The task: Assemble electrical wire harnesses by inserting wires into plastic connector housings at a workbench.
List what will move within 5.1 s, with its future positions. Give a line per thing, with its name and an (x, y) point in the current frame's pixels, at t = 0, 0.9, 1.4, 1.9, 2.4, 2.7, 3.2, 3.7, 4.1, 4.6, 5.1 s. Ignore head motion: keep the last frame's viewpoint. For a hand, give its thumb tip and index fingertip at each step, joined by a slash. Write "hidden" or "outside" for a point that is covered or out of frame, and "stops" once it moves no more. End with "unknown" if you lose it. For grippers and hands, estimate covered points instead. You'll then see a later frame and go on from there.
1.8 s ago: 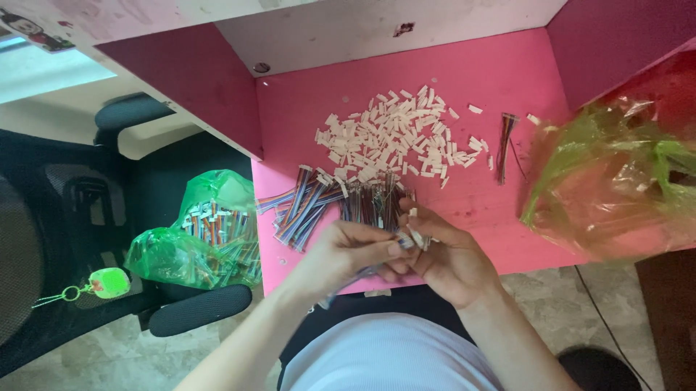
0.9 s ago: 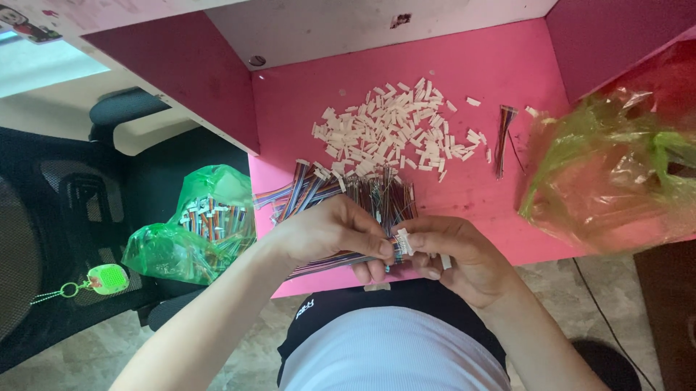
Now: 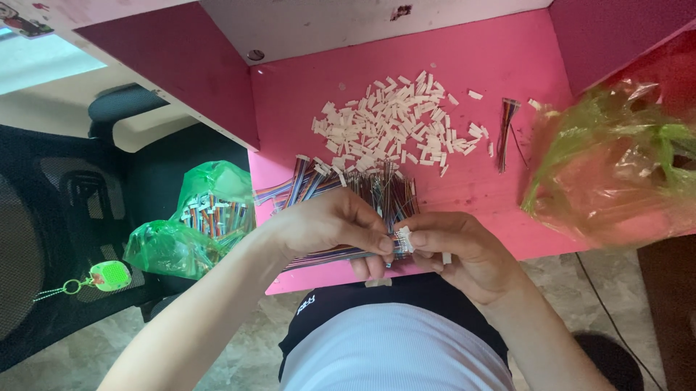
multicolored wire ribbon: (337, 255) (347, 250) (348, 251) hidden hidden (342, 233) (348, 228) (346, 221) (344, 230) (299, 209) (282, 205)
white connector housing: (405, 240) (400, 230) (400, 236) (406, 229) (405, 230) (403, 233) (404, 231) (402, 224) (398, 224) (342, 190) (328, 187)
handful of white connector housings: (446, 256) (439, 237) (439, 240) (443, 245) (440, 237) (438, 233) (438, 237) (436, 229) (432, 227) hidden hidden
left hand: (388, 247)/(385, 258) (396, 245)/(388, 256) (385, 243)/(384, 257) (378, 220)/(382, 219) (377, 234)/(383, 229) (383, 239)/(387, 231) (388, 238)/(383, 241) (386, 236)/(371, 241) (391, 244)/(377, 249) (341, 205)/(339, 201) (359, 269)/(358, 240)
right hand: (421, 237)/(403, 230) (406, 238)/(401, 231) (404, 243)/(399, 236) (414, 229)/(404, 225) (413, 232)/(403, 226) (414, 233)/(404, 230) (405, 239)/(402, 230) (407, 228)/(402, 223) (407, 229)/(402, 223) (409, 217)/(403, 218) (419, 226)/(411, 233)

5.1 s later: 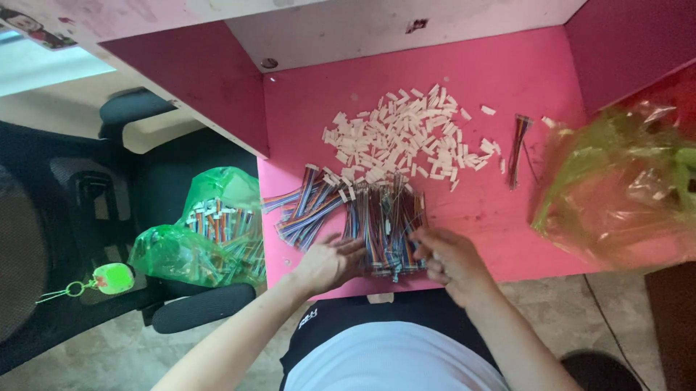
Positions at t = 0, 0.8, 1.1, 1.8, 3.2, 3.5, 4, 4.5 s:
multicolored wire ribbon: hidden (377, 209) (372, 244) (366, 270) (343, 274) stops
left hand: (364, 273)/(365, 243) (388, 227)/(398, 234) (375, 192)/(388, 194) (399, 234)/(409, 238) (390, 266)/(394, 273) (390, 265)/(392, 275) stops
right hand: (428, 232)/(419, 239) (388, 271)/(387, 281) (400, 267)/(393, 278) (423, 217)/(406, 220) (422, 257)/(406, 253) (426, 256)/(408, 250) stops

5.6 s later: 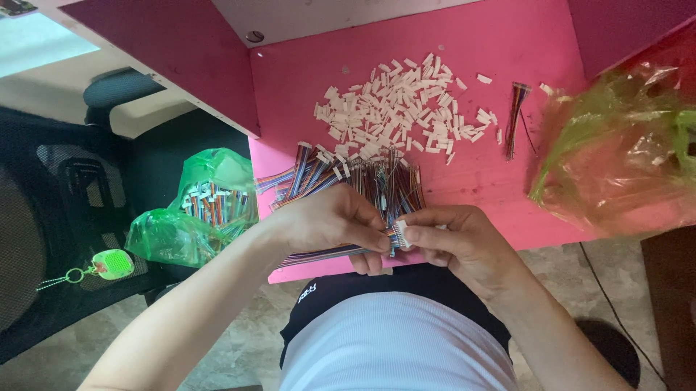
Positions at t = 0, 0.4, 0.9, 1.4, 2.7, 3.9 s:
multicolored wire ribbon: (335, 251) (336, 253) (337, 237) (306, 200) (285, 174) (285, 174)
white connector housing: (402, 234) (396, 229) (394, 233) (354, 196) (318, 159) (318, 159)
multicolored wire ribbon: hidden hidden hidden hidden (409, 205) (407, 224)
handful of white connector housings: (442, 228) (437, 234) (433, 232) hidden (439, 228) (443, 261)
left hand: (386, 245)/(383, 255) (390, 239)/(384, 250) (383, 243)/(377, 254) (346, 203)/(337, 212) (369, 239)/(368, 209) (406, 225)/(406, 222)
right hand: (413, 233)/(401, 227) (404, 233)/(398, 227) (400, 239)/(394, 234) (417, 217)/(408, 214) (430, 204)/(419, 199) (434, 222)/(409, 241)

